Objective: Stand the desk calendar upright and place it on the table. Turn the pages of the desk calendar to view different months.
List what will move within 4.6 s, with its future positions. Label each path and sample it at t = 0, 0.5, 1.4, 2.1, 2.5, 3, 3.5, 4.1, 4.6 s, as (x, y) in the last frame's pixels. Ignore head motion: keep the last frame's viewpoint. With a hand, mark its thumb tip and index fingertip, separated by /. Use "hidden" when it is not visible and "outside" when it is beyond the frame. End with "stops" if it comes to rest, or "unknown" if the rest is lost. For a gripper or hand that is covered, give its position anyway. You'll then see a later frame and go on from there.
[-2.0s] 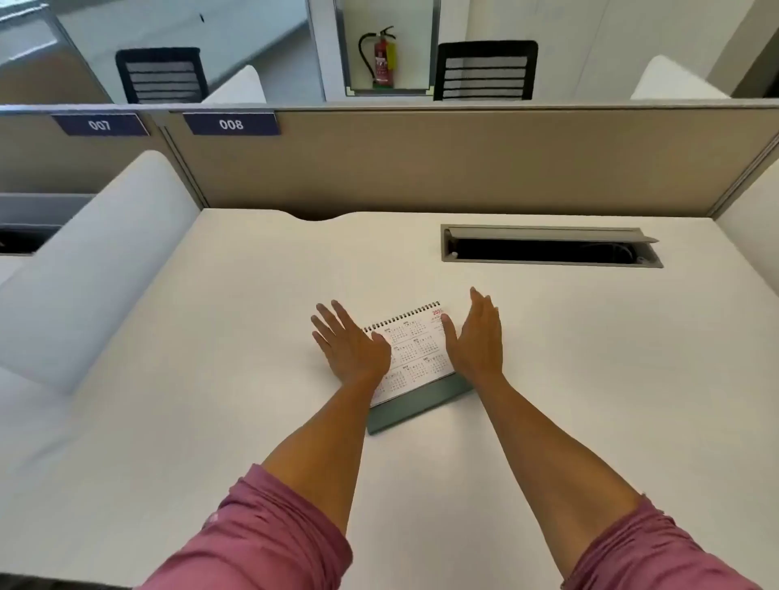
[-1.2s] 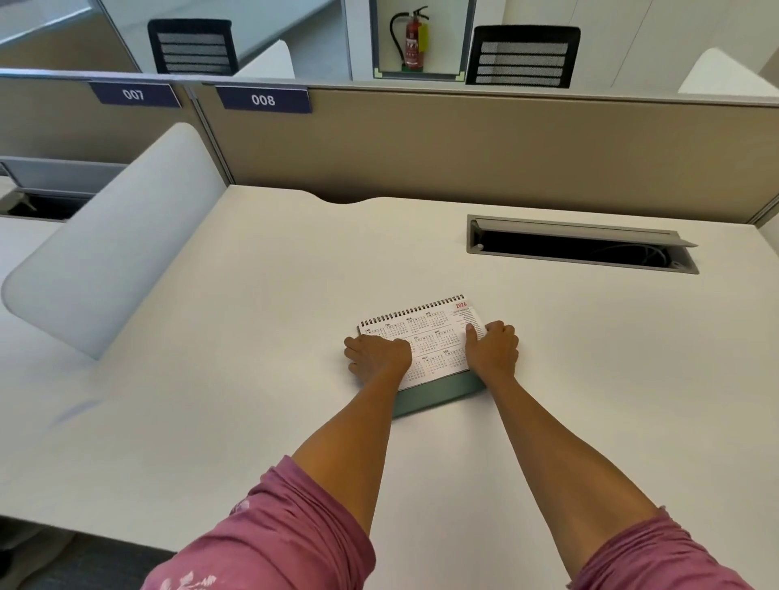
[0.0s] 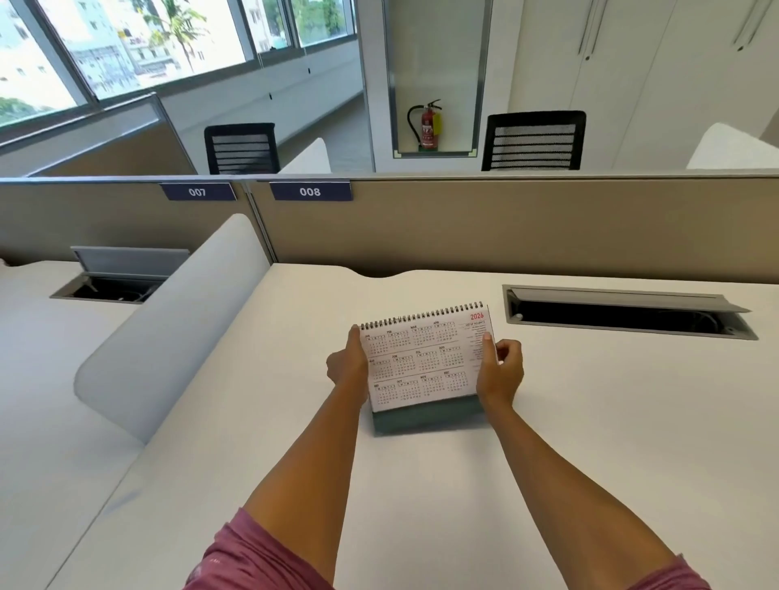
spiral-bound desk calendar with green base: (427, 367) (377, 325) (317, 286) (309, 285) stops
left hand: (354, 326)/(363, 353) (313, 287)/(322, 306) (260, 264)/(269, 274) (252, 264)/(259, 287) (268, 325)/(261, 328) (291, 348)/(267, 332) stops
right hand: (489, 336)/(493, 351) (418, 299)/(430, 306) (342, 280)/(356, 271) (335, 287)/(353, 274) (342, 299)/(361, 280) (349, 315)/(364, 293) (347, 307)/(366, 289) (357, 294)/(365, 293) (362, 295)/(366, 296)

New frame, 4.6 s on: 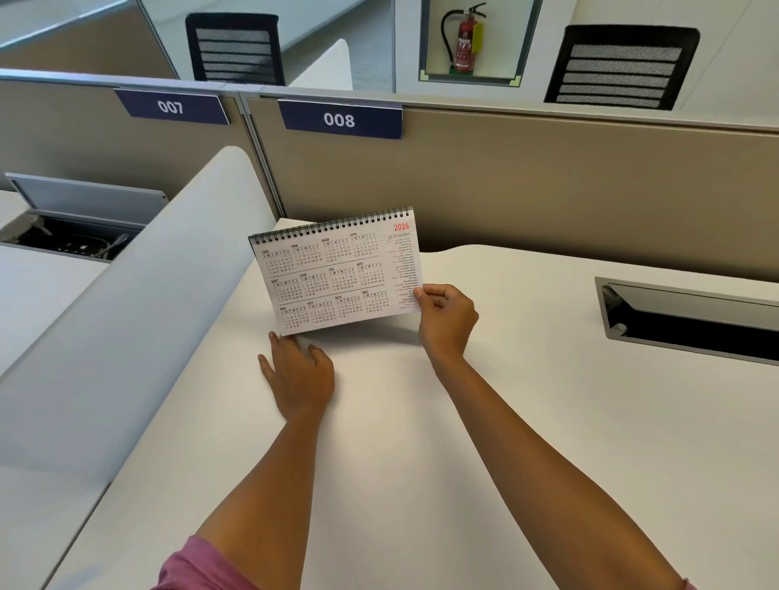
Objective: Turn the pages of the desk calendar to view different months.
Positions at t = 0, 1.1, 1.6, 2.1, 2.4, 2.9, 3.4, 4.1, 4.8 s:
right hand: (419, 291)/(424, 291) (457, 193)/(388, 218) (444, 145)/(395, 166) (405, 295)/(425, 275) (392, 305)/(410, 280) (386, 304)/(410, 279) (414, 295)/(426, 294) (417, 298)/(424, 300) (444, 229)/(395, 268)

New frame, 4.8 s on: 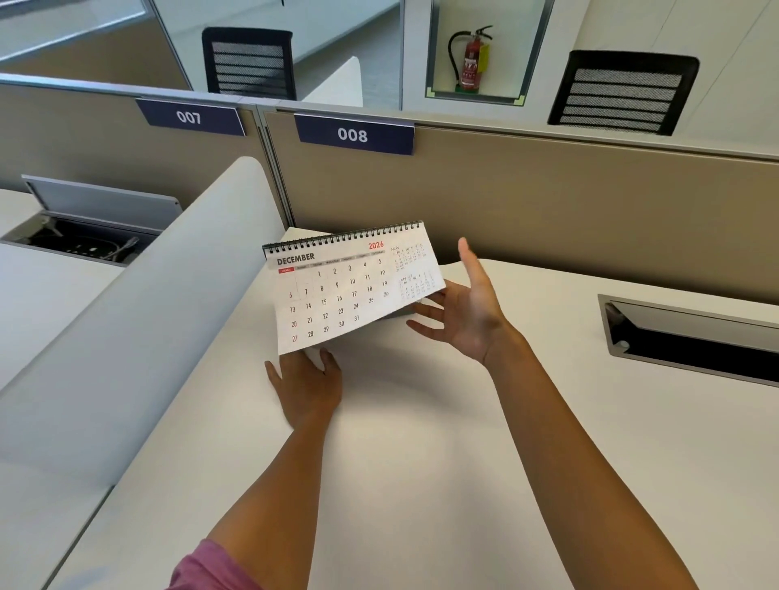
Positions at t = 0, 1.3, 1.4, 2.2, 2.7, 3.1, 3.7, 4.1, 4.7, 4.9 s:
right hand: (455, 243)/(405, 280) (411, 305)/(426, 287) (408, 310)/(423, 288) (410, 305)/(422, 304) (423, 290)/(406, 294) (489, 255)/(412, 261) (471, 195)/(400, 198) (457, 243)/(423, 245) (403, 298)/(420, 283) (408, 303)/(425, 288)

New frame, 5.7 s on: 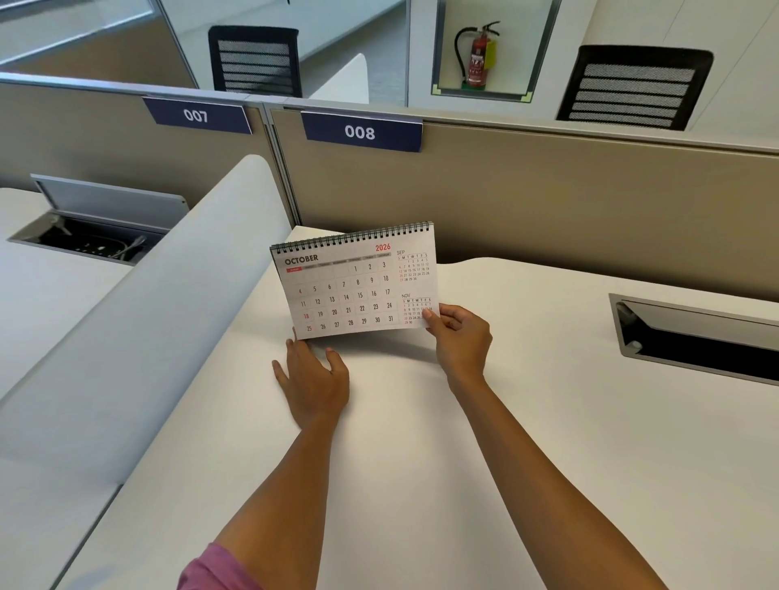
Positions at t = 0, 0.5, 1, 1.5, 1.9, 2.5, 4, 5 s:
left hand: (324, 354)/(304, 344) (324, 355)/(303, 337) (325, 353)/(307, 328) (324, 351)/(295, 329) (324, 352)/(293, 330) (324, 353)/(294, 331) (325, 356)/(309, 338) (325, 352)/(295, 329)
right hand: (427, 313)/(432, 309) (431, 310)/(440, 310) (437, 285)/(415, 284) (467, 209)/(409, 206) (442, 197)/(418, 193) (432, 283)/(439, 273) (426, 303)/(423, 308) (486, 223)/(412, 235)

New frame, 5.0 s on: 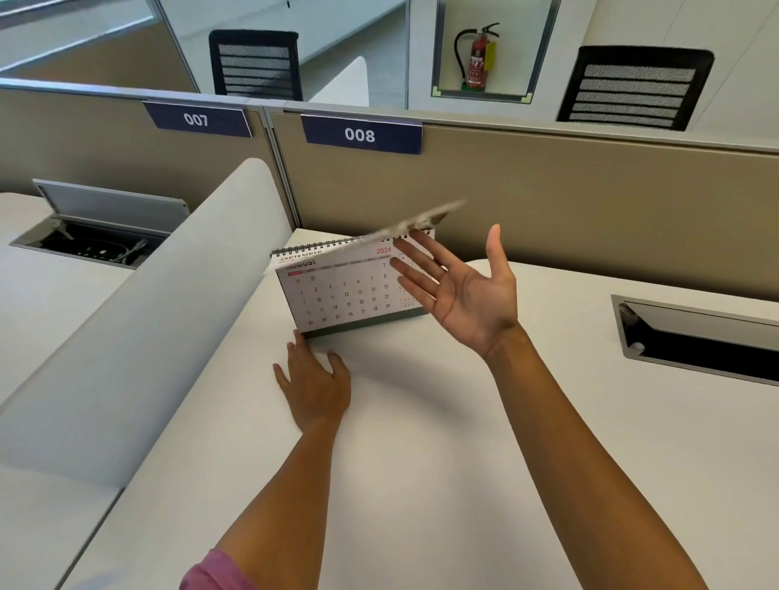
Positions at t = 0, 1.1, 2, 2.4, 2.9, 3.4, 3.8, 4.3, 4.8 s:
right hand: (486, 225)/(413, 238) (474, 217)/(433, 216) (406, 305)/(430, 281) (407, 308)/(431, 285) (404, 311)/(428, 281) (433, 299)/(441, 294) (432, 299)/(438, 298) (439, 288)/(437, 292) (478, 263)/(412, 272)

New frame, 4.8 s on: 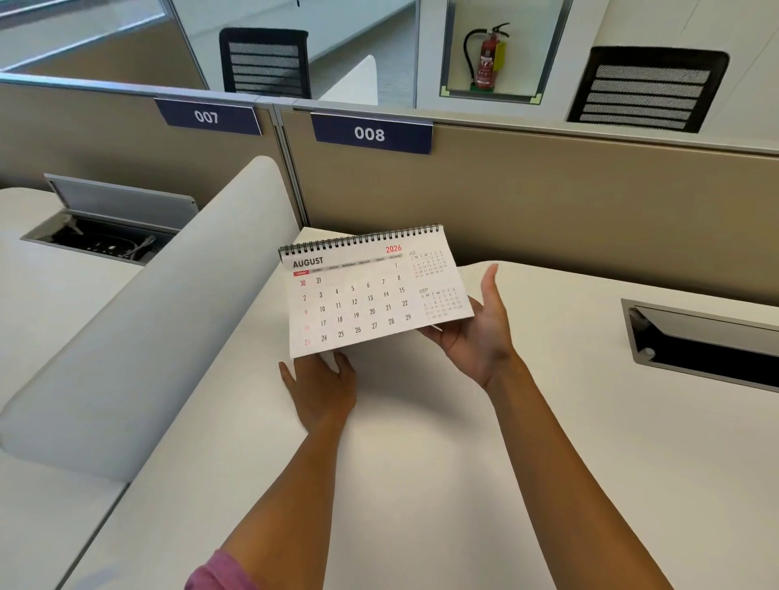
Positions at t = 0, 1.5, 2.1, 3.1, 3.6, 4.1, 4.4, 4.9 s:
right hand: (489, 264)/(421, 273) (488, 190)/(414, 204) (461, 259)/(457, 252) (432, 299)/(446, 299) (453, 283)/(422, 293) (478, 241)/(420, 243) (443, 215)/(419, 204) (405, 249)/(409, 224)

